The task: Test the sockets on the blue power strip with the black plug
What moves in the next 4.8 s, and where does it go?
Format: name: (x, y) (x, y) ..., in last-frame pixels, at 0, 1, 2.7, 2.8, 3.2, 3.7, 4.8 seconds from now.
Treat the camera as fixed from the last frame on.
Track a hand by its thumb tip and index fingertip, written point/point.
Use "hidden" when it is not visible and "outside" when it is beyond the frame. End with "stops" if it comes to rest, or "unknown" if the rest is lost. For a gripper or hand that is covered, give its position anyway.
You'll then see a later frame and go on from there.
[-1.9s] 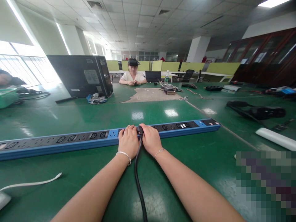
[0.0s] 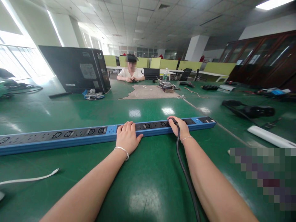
black plug with cable: (173, 121) (173, 122) (198, 117) (197, 117) (194, 119) (193, 118) (192, 120)
right hand: (170, 120)/(167, 119) (170, 123)/(170, 116) (202, 114)/(193, 114) unknown

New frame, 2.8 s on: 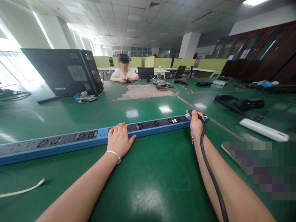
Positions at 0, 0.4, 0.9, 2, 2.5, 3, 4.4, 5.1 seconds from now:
black plug with cable: (190, 114) (187, 116) (186, 115) (186, 117) (185, 117) (187, 117) (186, 118) (203, 111)

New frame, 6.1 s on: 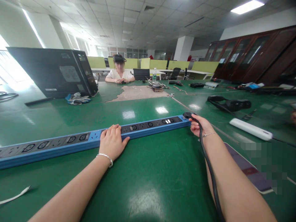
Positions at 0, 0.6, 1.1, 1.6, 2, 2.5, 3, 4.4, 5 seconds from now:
black plug with cable: (187, 115) (186, 116) (185, 116) (185, 117) (184, 117) (184, 117) (184, 117) hidden (181, 117)

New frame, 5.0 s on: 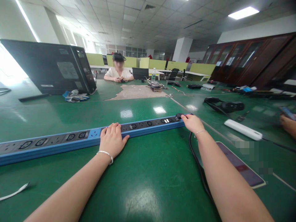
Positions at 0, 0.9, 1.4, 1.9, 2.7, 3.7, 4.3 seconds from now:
black plug with cable: (179, 117) (178, 117) (177, 118) (176, 118) (177, 118) (177, 118) (162, 117)
right hand: (182, 116)/(182, 120) (180, 117)/(181, 120) (178, 118)/(180, 122) (177, 120)/(178, 123) (177, 122)/(180, 126) (177, 119)/(182, 123) (163, 116)/(166, 125)

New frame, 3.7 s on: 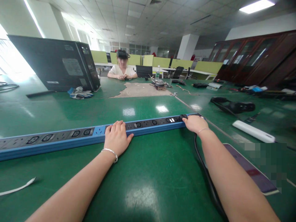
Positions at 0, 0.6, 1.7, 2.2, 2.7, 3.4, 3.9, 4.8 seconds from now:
black plug with cable: (183, 117) (168, 116) (161, 119) (162, 120) (163, 120) (162, 120) (161, 120) (167, 116)
right hand: (183, 119)/(188, 123) (169, 115)/(172, 125) (160, 120)/(166, 125) (160, 120)/(166, 126) (162, 120)/(166, 125) (162, 121)/(161, 116) (162, 120)/(162, 116) (168, 118)/(164, 113)

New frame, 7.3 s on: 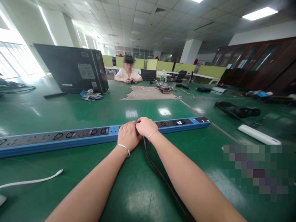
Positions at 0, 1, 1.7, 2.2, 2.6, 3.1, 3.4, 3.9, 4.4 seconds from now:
black plug with cable: (138, 126) (142, 127) (142, 127) (141, 127) (142, 127) (141, 127) (141, 126) (141, 122) (118, 114)
left hand: (139, 132)/(136, 123) (140, 130)/(143, 122) (140, 129)/(143, 122) (140, 128)/(142, 122) (140, 129)/(142, 122) (141, 129)/(142, 122) (141, 128)/(142, 122) (143, 124)/(140, 117) (120, 117)/(118, 110)
right hand: (138, 125)/(137, 124) (161, 130)/(157, 127) (160, 129)/(156, 126) (160, 129)/(156, 127) (160, 129)/(156, 127) (157, 132)/(153, 125) stops

